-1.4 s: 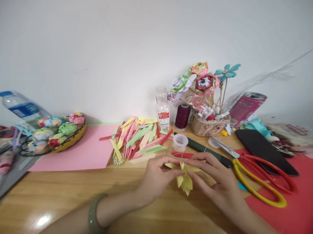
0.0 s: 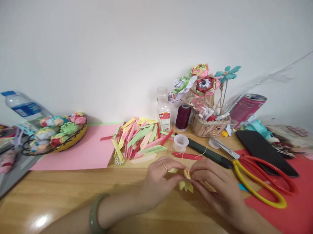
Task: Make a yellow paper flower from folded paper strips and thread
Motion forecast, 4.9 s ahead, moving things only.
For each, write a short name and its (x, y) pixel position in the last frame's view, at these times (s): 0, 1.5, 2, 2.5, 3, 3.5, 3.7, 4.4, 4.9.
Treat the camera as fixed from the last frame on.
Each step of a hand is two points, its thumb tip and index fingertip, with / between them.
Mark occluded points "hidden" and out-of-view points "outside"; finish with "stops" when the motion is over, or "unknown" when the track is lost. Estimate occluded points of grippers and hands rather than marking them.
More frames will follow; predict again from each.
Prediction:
yellow paper flower with thread: (186, 180) (185, 180) (184, 181) (184, 184) (185, 185) (184, 186) (184, 187) (182, 185) (187, 171)
left hand: (184, 173)/(186, 170) (182, 173)/(185, 178) (186, 179)/(183, 178) (186, 175)/(181, 172) (188, 177)/(181, 170) (184, 176)/(181, 173) (183, 177)/(182, 174) (181, 160)/(182, 162) (183, 170)/(179, 169)
right hand: (193, 177)/(192, 182) (193, 179)/(191, 186) (190, 179)/(192, 184) (183, 173)/(187, 175) (184, 173)/(187, 176) (186, 174)/(188, 178) (188, 176)/(189, 179) (192, 176)/(188, 180) (199, 173)/(193, 172)

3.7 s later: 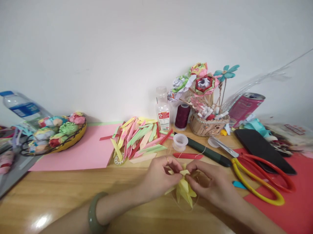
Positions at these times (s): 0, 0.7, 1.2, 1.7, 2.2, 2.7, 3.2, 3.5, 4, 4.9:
yellow paper flower with thread: (184, 185) (182, 184) (187, 169) (185, 166) (185, 164) (185, 167) (185, 165) (185, 164) (186, 166) (187, 171)
left hand: (182, 175)/(182, 173) (180, 159)/(181, 160) (183, 169)/(178, 168) (175, 168)/(183, 171) (176, 167)/(182, 169) (178, 174)/(183, 178) (176, 173)/(183, 179) (177, 176)/(183, 181) (175, 176)/(181, 185) (174, 175)/(182, 182)
right hand: (188, 175)/(188, 178) (191, 174)/(187, 179) (199, 172)/(192, 171) (194, 167)/(194, 173) (196, 166)/(195, 171) (190, 171)/(185, 172) (192, 171)/(184, 170) (189, 171)/(183, 170) (189, 174)/(184, 174) (195, 174)/(189, 173)

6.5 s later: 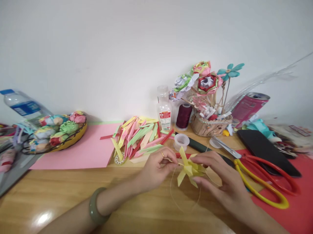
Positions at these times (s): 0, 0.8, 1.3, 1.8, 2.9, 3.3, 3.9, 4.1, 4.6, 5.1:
yellow paper flower with thread: (188, 168) (187, 180) (188, 178) (189, 178) (190, 180) (191, 179) (191, 180) (190, 187) stops
left hand: (179, 164)/(176, 165) (180, 168)/(181, 173) (186, 177)/(189, 172) (184, 175)/(188, 177) (181, 178)/(189, 183) (182, 184)/(191, 188) (182, 182)/(190, 184) (182, 180)/(191, 182) (182, 180)/(189, 184) (181, 180)/(190, 185)
right hand: (195, 174)/(191, 161) (186, 168)/(186, 167) (196, 176)/(191, 171) (196, 177)/(193, 173) (197, 178)/(196, 179) (199, 182)/(195, 182) (199, 184)/(195, 189) (195, 185)/(195, 191) (197, 185)/(197, 193) (197, 185)/(198, 194)

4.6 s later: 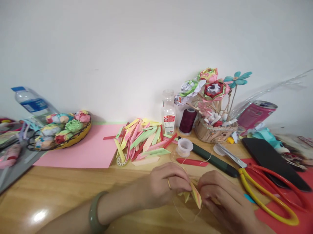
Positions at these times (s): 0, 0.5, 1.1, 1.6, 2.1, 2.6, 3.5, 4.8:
yellow paper flower with thread: (193, 194) (193, 195) (191, 199) (192, 201) (189, 194) (189, 195) (188, 195) (185, 193)
left hand: (186, 187)/(194, 191) (185, 187)/(194, 193) (192, 197)/(189, 198) (192, 193)/(187, 186) (189, 183)/(186, 186) (190, 182)/(190, 187) (192, 189)/(186, 180) (190, 185)/(180, 176)
right hand: (201, 193)/(201, 201) (201, 193)/(202, 203) (197, 195)/(200, 203) (189, 188)/(198, 190) (193, 186)/(197, 187) (191, 187)/(197, 190) (187, 183)/(196, 179) (186, 182)/(189, 184)

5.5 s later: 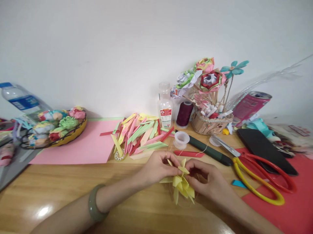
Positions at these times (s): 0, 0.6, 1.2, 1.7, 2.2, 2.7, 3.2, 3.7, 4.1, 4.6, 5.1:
yellow paper flower with thread: (182, 181) (181, 184) (181, 182) (180, 182) (182, 165) (181, 166) (181, 164) (184, 174) (182, 171) (182, 171) (181, 159)
left hand: (185, 174)/(179, 168) (187, 178)/(180, 170) (178, 173)/(180, 174) (185, 172)/(181, 164) (177, 166)/(176, 169) (180, 160)/(174, 161) (173, 155)/(171, 157) (183, 169)/(185, 174) (181, 166)/(181, 170) (178, 165)/(178, 167) (173, 147)/(167, 151)
right hand: (181, 176)/(185, 178) (183, 177)/(186, 184) (183, 176)/(183, 184) (190, 173)/(184, 176) (193, 175)/(186, 168) (195, 178)/(187, 173) (196, 177)/(188, 174) (187, 173)/(184, 167) (185, 170)/(184, 171) (187, 171)/(185, 171) (189, 180)/(194, 143)

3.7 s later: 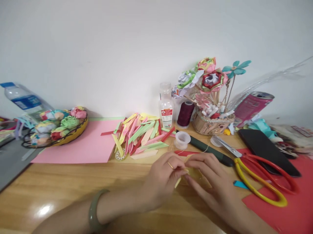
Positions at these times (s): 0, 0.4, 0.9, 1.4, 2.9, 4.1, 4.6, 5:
yellow paper flower with thread: (185, 174) (183, 172) (183, 171) (182, 159) (187, 166) (185, 174) (183, 167) (183, 168)
left hand: (184, 169)/(186, 174) (182, 166)/(182, 171) (179, 165)/(179, 167) (174, 147)/(168, 151) (185, 170)/(192, 155) (188, 176)/(193, 165) (185, 170)/(190, 157) (185, 169)/(188, 162)
right hand: (189, 173)/(185, 167) (186, 170)/(185, 171) (188, 172)/(186, 172) (190, 180)/(196, 143) (199, 168)/(186, 156) (196, 176)/(188, 174) (192, 169)/(187, 167) (190, 169)/(184, 166)

